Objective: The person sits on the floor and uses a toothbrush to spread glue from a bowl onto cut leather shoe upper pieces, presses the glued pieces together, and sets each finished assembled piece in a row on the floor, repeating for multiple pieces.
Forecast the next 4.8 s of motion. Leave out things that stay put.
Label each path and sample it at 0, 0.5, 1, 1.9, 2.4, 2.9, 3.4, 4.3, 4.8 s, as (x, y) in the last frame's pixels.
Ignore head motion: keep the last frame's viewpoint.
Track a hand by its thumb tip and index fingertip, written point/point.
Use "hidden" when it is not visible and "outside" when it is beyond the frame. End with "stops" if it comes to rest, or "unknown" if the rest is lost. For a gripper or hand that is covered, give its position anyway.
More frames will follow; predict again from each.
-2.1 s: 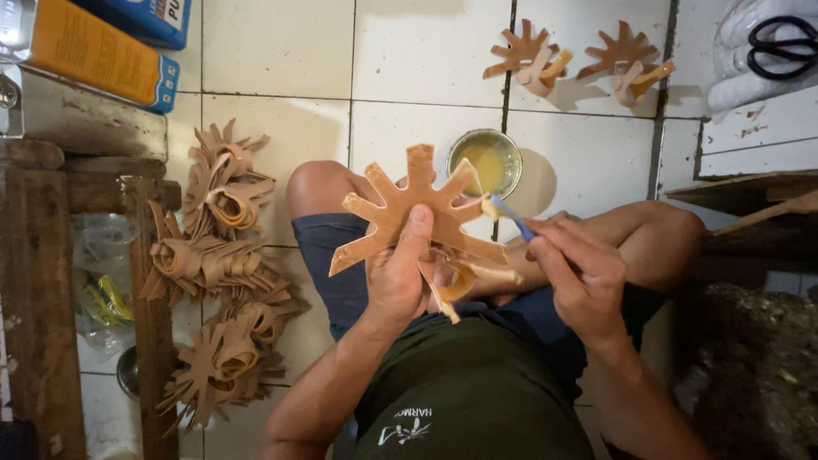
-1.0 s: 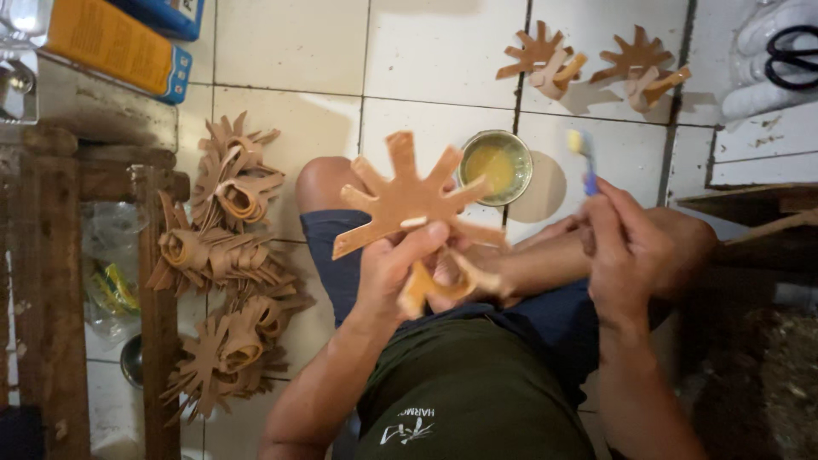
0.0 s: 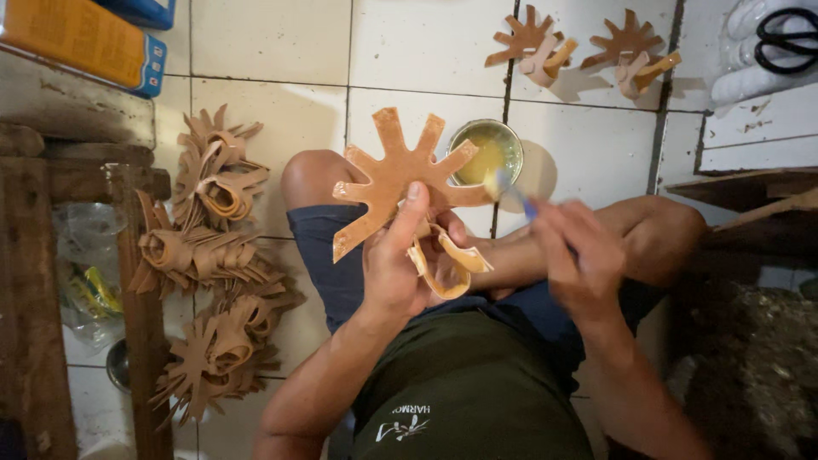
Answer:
blue toothbrush: (524, 204) (491, 162) (626, 188) (520, 215) (590, 155) (591, 159) (583, 129) (578, 156) (514, 194)
tan fringed leather shoe upper: (409, 198) (372, 203) (390, 185) (390, 186) (396, 159) (418, 23) (424, 5) (435, 47) (435, 47)
tan fringed leather shoe upper: (229, 197) (229, 197) (229, 197) (229, 197) (229, 197) (229, 197) (229, 197) (228, 183) (227, 174)
left hand: (406, 187)/(440, 202) (374, 213)/(404, 202) (433, 198)/(428, 190) (435, 192)/(428, 190) (409, 175)/(419, 172) (401, 58)/(416, 62) (444, 27)/(445, 36) (263, 151)/(253, 134) (174, 189)/(135, 171)
right hand: (549, 215)/(545, 201) (497, 169)/(500, 172) (644, 213)/(640, 203) (544, 231)/(543, 211) (599, 177)/(594, 162) (601, 176)/(602, 166) (591, 145)/(591, 136) (586, 172)/(590, 159) (521, 192)/(512, 185)

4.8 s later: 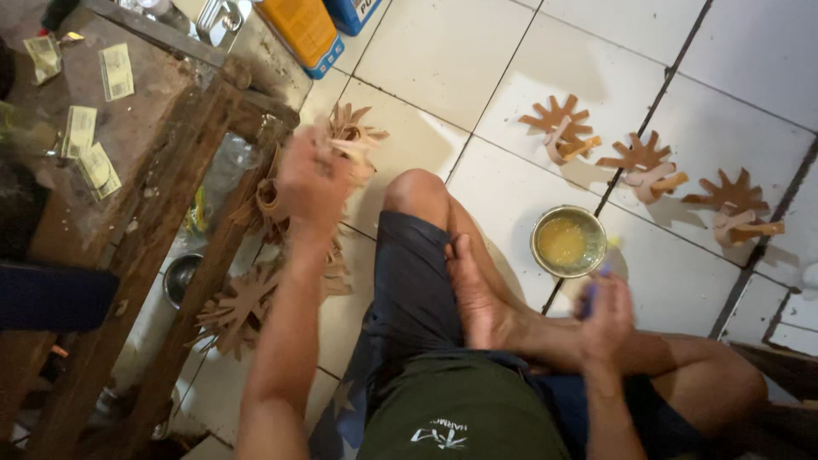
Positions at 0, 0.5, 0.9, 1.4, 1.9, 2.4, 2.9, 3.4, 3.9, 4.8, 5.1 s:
blue toothbrush: (596, 281) (572, 250) (617, 284) (630, 297) (603, 283) (643, 307) (639, 293) (600, 258) (590, 258) (639, 307) (624, 308)
tan fringed leather shoe upper: (343, 161) (513, 251) (526, 273) (524, 280) (536, 274) (533, 287) (534, 277) (489, 245) (457, 249) (506, 349) (502, 356)
left hand: (327, 156)/(311, 131) (468, 240)/(456, 210) (534, 269)/(540, 264) (537, 277)/(540, 260) (555, 297)/(554, 271) (551, 301)/(541, 250) (522, 290)/(535, 279) (500, 246)/(499, 225) (470, 235)/(470, 214) (566, 321)/(579, 304) (572, 323)/(576, 315)
right hand: (604, 282)/(596, 272) (544, 273)/(538, 255) (575, 290)/(598, 259) (599, 294)/(613, 271) (576, 284)/(591, 272) (586, 300)/(586, 294) (590, 287)/(589, 284) (611, 267)/(592, 261) (608, 286)/(605, 279) (597, 302)/(598, 301) (558, 308)/(579, 313)

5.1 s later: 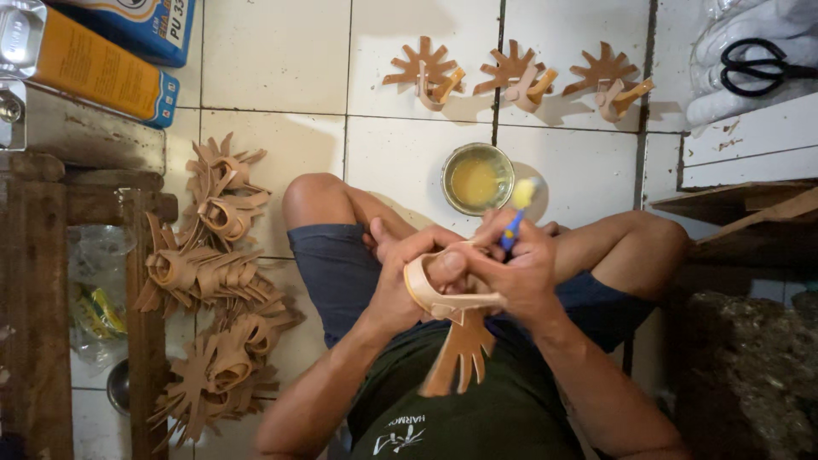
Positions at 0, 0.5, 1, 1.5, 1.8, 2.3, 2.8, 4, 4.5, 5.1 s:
blue toothbrush: (514, 224) (493, 224) (505, 208) (484, 220) (491, 197) (484, 180) (625, 186) (553, 206) (518, 222) (532, 219)
tan fringed leather shoe upper: (456, 310) (421, 280) (424, 267) (424, 279) (427, 285) (397, 233) (424, 252) (439, 259) (444, 263) (435, 257)
left hand: (463, 264)/(470, 252) (411, 220)/(424, 219) (417, 224)/(423, 210) (422, 226)/(433, 211) (434, 235)/(441, 216) (381, 248)/(380, 228) (420, 256)/(433, 219) (446, 287)/(466, 240) (445, 280)/(470, 243) (434, 261)/(457, 240)
right hand: (457, 252)/(476, 247) (505, 250)/(500, 218) (521, 230)/(517, 203) (510, 237)/(501, 216) (515, 220)/(512, 201) (495, 191)/(498, 194) (637, 215)/(632, 199) (575, 222)/(569, 205) (546, 234)/(545, 218) (552, 240)/(546, 221)

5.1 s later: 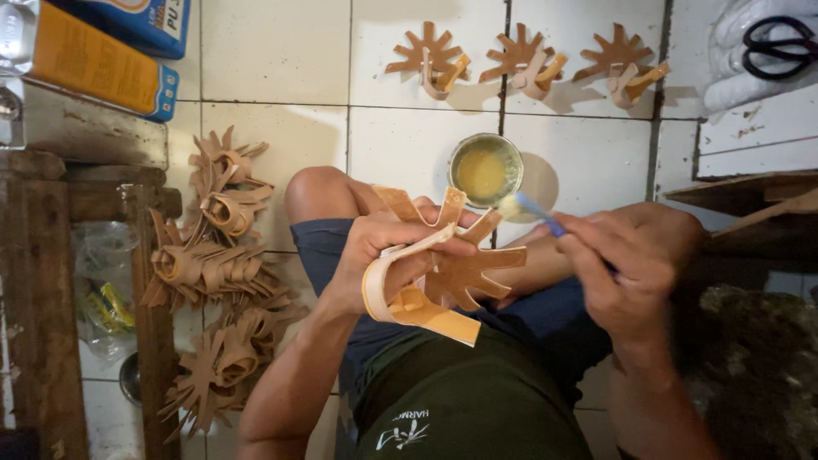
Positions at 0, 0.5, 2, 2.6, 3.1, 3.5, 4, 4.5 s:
blue toothbrush: (544, 218) (559, 208) (517, 176) (576, 179) (532, 209) (526, 210) (644, 182) (524, 213)
tan fringed leather shoe upper: (441, 262) (462, 254) (415, 252) (400, 228) (437, 240) (431, 247) (405, 234) (432, 236)
left hand: (439, 266)/(464, 243) (460, 259)/(473, 236) (437, 264)/(433, 234) (413, 232)/(411, 214) (454, 250)/(463, 210) (444, 254)/(456, 215) (415, 235)/(423, 195) (439, 231)/(435, 189)
right hand: (565, 240)/(559, 221) (532, 230)/(529, 224) (535, 197)/(529, 182) (583, 191)/(586, 187) (554, 228)/(548, 209) (550, 230)/(543, 212) (651, 196)/(645, 179) (544, 231)/(537, 210)

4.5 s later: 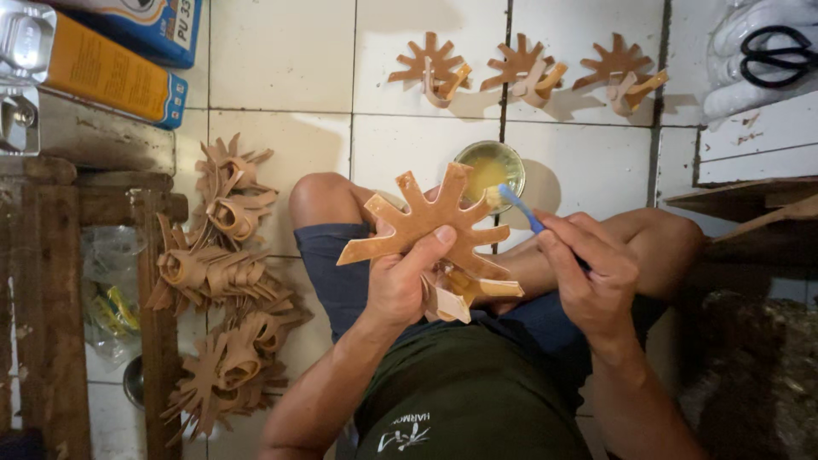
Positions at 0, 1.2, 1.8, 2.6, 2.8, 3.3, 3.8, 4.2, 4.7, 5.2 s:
blue toothbrush: (527, 215) (522, 217) (527, 204) (517, 217) (521, 232) (485, 181) (634, 194) (491, 220) (501, 229) (560, 193)
tan fringed leather shoe upper: (435, 238) (424, 226) (418, 228) (408, 207) (408, 209) (377, 218) (380, 196) (388, 209) (393, 204) (337, 111)
left hand: (442, 233)/(438, 191) (422, 217)/(440, 197) (419, 225)/(443, 214) (416, 211)/(440, 220) (416, 208)/(440, 217) (402, 230)/(413, 218) (424, 213)/(411, 202) (438, 220)/(427, 213) (440, 218)/(433, 208) (307, 119)/(323, 112)
right hand: (547, 233)/(540, 212) (543, 241)/(540, 221) (558, 236)/(546, 228) (539, 239)/(535, 221) (545, 243)/(537, 225) (490, 188)/(493, 188) (646, 218)/(642, 210) (512, 239)/(504, 221) (522, 247)/(517, 229) (566, 204)/(559, 202)

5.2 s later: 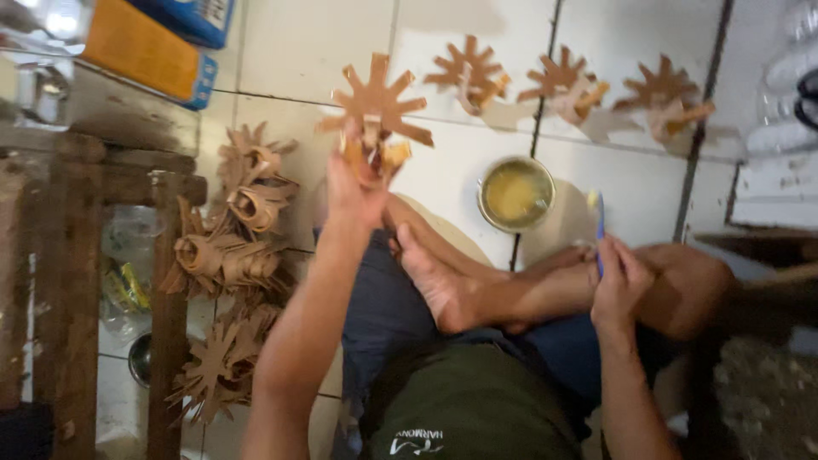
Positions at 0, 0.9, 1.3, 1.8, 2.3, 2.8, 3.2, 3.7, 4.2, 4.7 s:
blue toothbrush: (599, 227) (550, 214) (554, 221) (565, 227) (439, 239) (473, 248) (580, 252) (564, 254) (514, 278) (498, 280)
tan fringed leather shoe upper: (374, 118) (363, 61) (367, 78) stops
tan fringed leather shoe upper: (259, 206) (259, 206) (259, 206) (242, 208) (404, 227) (438, 248) (466, 265) (447, 331) (475, 342) (457, 317)
left hand: (346, 126)/(362, 120) (360, 77)/(363, 85) (331, 126)/(325, 112) (215, 194)/(212, 195) (368, 249)/(354, 233) (413, 272)/(413, 253) (432, 268)/(433, 248) (454, 290)/(469, 275) (479, 313)/(487, 298) (448, 273)/(457, 272)
right hand: (605, 240)/(597, 236) (557, 226)/(558, 218) (562, 239)/(565, 230) (570, 247)/(571, 236) (414, 259)/(418, 263) (459, 269)/(456, 257) (556, 258)/(535, 240) (539, 281)/(526, 262) (475, 295)/(499, 296) (517, 304)/(511, 278)

